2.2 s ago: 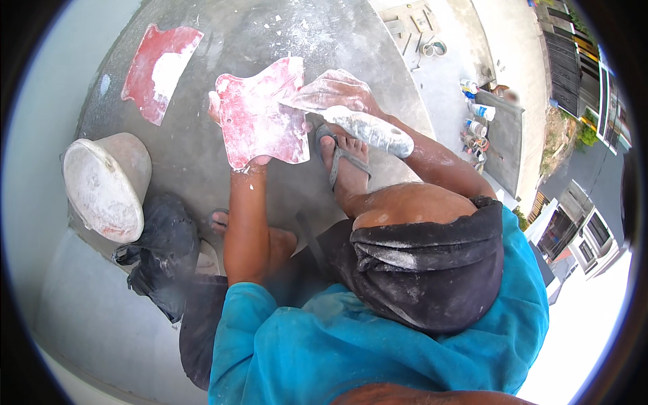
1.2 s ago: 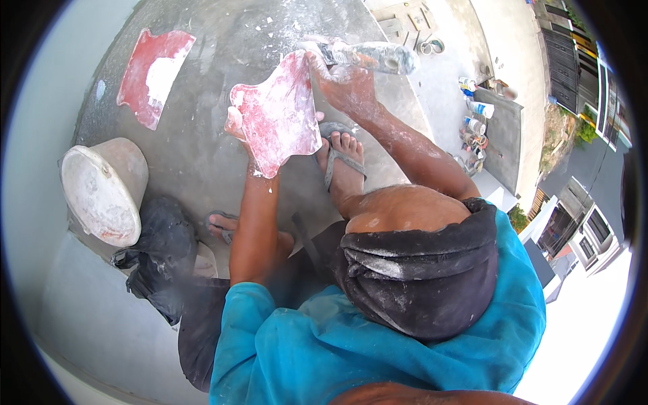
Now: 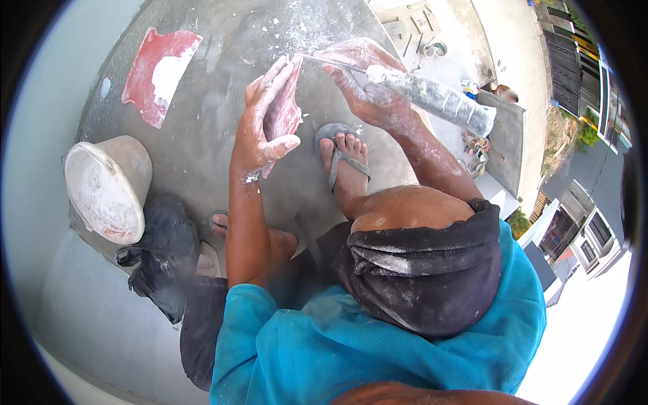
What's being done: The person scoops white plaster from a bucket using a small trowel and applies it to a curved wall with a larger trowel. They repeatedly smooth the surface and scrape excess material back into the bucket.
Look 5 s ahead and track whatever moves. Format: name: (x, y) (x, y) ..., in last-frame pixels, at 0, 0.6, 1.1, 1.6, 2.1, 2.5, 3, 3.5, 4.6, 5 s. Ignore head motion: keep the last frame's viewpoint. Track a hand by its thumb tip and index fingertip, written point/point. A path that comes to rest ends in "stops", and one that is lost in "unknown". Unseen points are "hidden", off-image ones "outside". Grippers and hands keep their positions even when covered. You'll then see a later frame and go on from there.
small red plastic plaster spreader: (285, 106) (266, 111) (267, 112) (280, 113) (282, 118) (292, 115) (294, 115) (291, 105) (235, 95) (238, 95)
plaster-covered metal putty knife: (390, 80) (389, 67) (351, 75) (371, 34) (339, 96) (340, 42) (336, 46) (380, 22) (360, 30) (344, 47)
left hand: (303, 143)/(289, 69) (205, 124)/(279, 72) (192, 128)/(253, 75) (210, 106)/(281, 69) (228, 92)/(283, 61) (240, 95)/(273, 63) (246, 93)/(282, 58) (223, 91)/(288, 57) (193, 109)/(230, 43) (188, 108)/(229, 48)
right hand: (326, 70)/(325, 58) (328, 72)/(326, 57) (312, 78)/(300, 61) (325, 46)/(326, 38) (289, 104)/(287, 89) (281, 80)/(289, 81) (284, 72)/(293, 73) (323, 38)/(327, 37) (310, 53)/(325, 61) (302, 67)/(310, 74)

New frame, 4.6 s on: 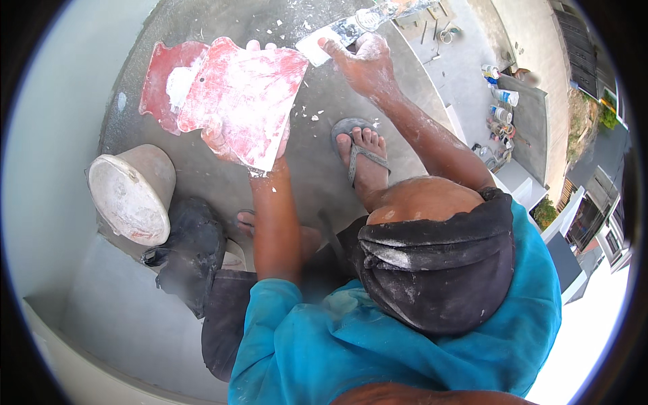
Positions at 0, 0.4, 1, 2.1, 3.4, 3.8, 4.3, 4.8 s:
small red plastic plaster spreader: (246, 99) (249, 99) (256, 97) (264, 98) (255, 97) (252, 93) (249, 92) (264, 76)
plaster-covered metal putty knife: (362, 22) (348, 42) (339, 54) (332, 32) (336, 35) (325, 63) (327, 51) (336, 25)
left hand: (205, 118)/(235, 50) (202, 116)/(235, 54) (209, 110)/(229, 55) (217, 107)/(255, 53) (230, 97)/(240, 62) (216, 106)/(229, 61) (208, 109)/(227, 57) (236, 94)/(249, 72)
right hand: (315, 51)/(332, 57) (309, 66)/(319, 72) (303, 80)/(309, 84) (295, 72)/(305, 71) (303, 74)/(317, 74) (297, 91)/(305, 84) (297, 89)/(307, 82) (327, 25)/(330, 25)

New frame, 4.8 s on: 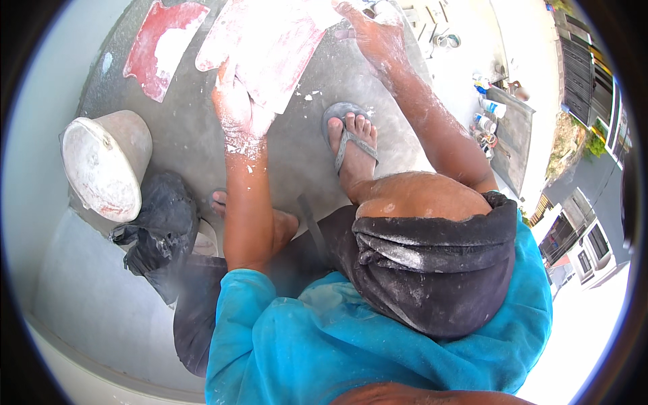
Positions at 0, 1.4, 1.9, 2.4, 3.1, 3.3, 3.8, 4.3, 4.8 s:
small red plastic plaster spreader: (263, 46) (252, 36) (252, 36) (248, 39) (228, 49) (226, 52) (221, 56) (220, 53) (227, 64)
plaster-covered metal putty knife: (349, 6) (324, 38) (329, 36) (333, 29) (338, 25) (340, 29) (390, 85) (354, 85) (349, 114)
left hand: (230, 61)/(248, 40) (247, 44)/(257, 36) (248, 42)/(259, 32) (244, 42)/(258, 29) (225, 57)/(245, 31) (227, 57)/(250, 32) (232, 63)/(240, 51) (244, 56)/(247, 48) (240, 60)/(264, 49)
right hand: (340, 5)/(342, 5) (296, 65)/(307, 57) (296, 68)/(305, 60) (298, 70)/(301, 60) (300, 62)/(310, 62) (299, 62)/(308, 60) (318, 60)/(317, 47) (329, 51)/(313, 33) (300, 77)/(286, 56)

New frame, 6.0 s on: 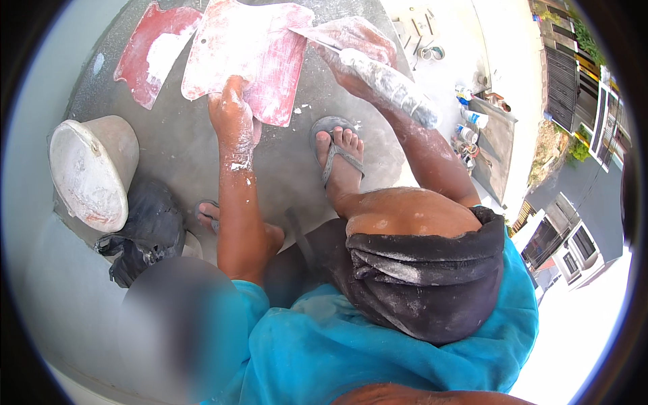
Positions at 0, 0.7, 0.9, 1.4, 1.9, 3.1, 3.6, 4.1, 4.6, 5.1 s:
small red plastic plaster spreader: (250, 58) (221, 58) (264, 60) (315, 118) (326, 125) stops
large red plastic spreader with white plaster patch: (154, 53) (154, 53) (154, 53) (154, 53) (144, 53) (276, 41) (265, 24) (299, 46) (305, 54) (334, 51)
plaster-covered metal putty knife: (359, 65) (406, 36) (399, 32) (386, 31) (374, 58) (394, 56) (405, 50) (383, 6) (336, 40) (400, 22)
left hand: (242, 78)/(247, 77) (226, 85)/(228, 83) (257, 81)/(258, 81) (301, 122)/(295, 116) (168, 55)/(125, 48) (234, 63)/(240, 55) (228, 64)/(258, 55) (283, 84)/(321, 85) (291, 90)/(317, 95) (241, 87)/(286, 71)
right hand: (322, 55)/(311, 41) (369, 34)/(367, 27) (367, 30)/(358, 26) (350, 41)/(351, 47) (336, 63)/(341, 73) (343, 33)/(340, 16) (336, 25)/(339, 12) (319, 11)/(316, 10) (293, 45)/(302, 38) (365, 17)/(356, 16)

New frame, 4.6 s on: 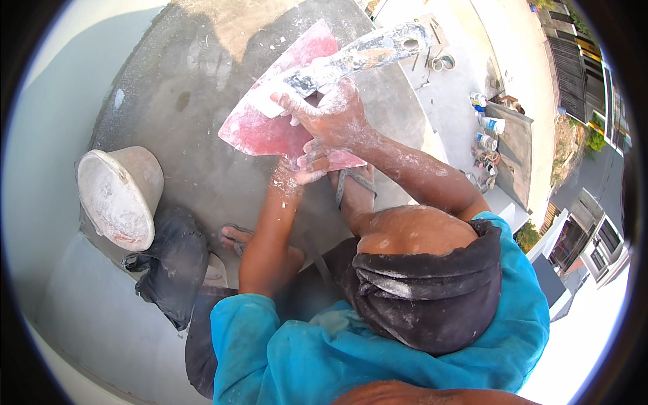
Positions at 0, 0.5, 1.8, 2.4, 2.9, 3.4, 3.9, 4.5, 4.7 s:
large red plastic spreader with white plaster patch: (278, 101) (297, 93) hidden hidden hidden hidden hidden hidden hidden
plaster-covered metal putty knife: (329, 69) (390, 41) (244, 132) (249, 145) (254, 117) (258, 101) (259, 85) (223, 112) (217, 101)
left hand: (297, 119)/(321, 121) (250, 120)/(292, 101) unknown
right hand: (290, 79)/(299, 70) (354, 42)/(349, 41) (244, 103)/(231, 77) (242, 116)/(232, 79) (242, 98)/(238, 75) (251, 107)/(244, 69) (246, 100)/(240, 67) (248, 87)/(248, 69) (243, 82)/(244, 69)

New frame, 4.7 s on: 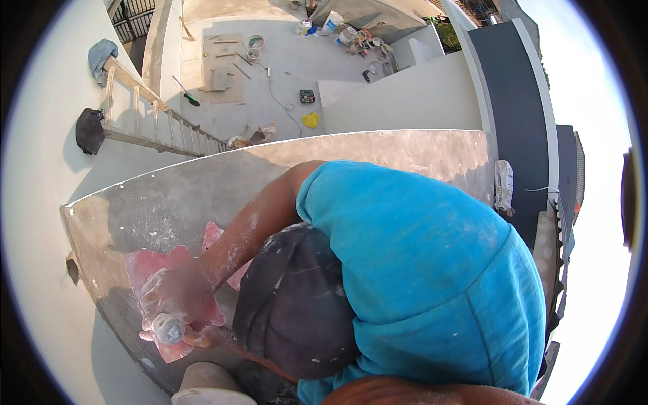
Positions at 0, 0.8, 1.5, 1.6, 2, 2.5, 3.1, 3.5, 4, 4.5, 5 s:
large red plastic spreader with white plaster patch: hidden hidden (193, 282) (194, 282) (196, 279) (200, 274) (183, 279) (171, 288) (148, 270) (149, 324) (165, 309)
plaster-covered metal putty knife: (166, 327) (128, 213) (150, 210) (147, 208) (151, 207) (146, 216) (145, 188) (147, 196) (152, 192) (154, 150) (184, 176)
right hand: (160, 306)/(151, 302) (133, 255)/(131, 250) (150, 246)/(164, 245) (148, 249)/(162, 246) (154, 252)/(169, 247) (160, 269)/(172, 260) (144, 231)/(150, 222) (140, 227)/(135, 219) (145, 221)/(146, 219) (146, 192)/(151, 181) (175, 211)/(166, 202)

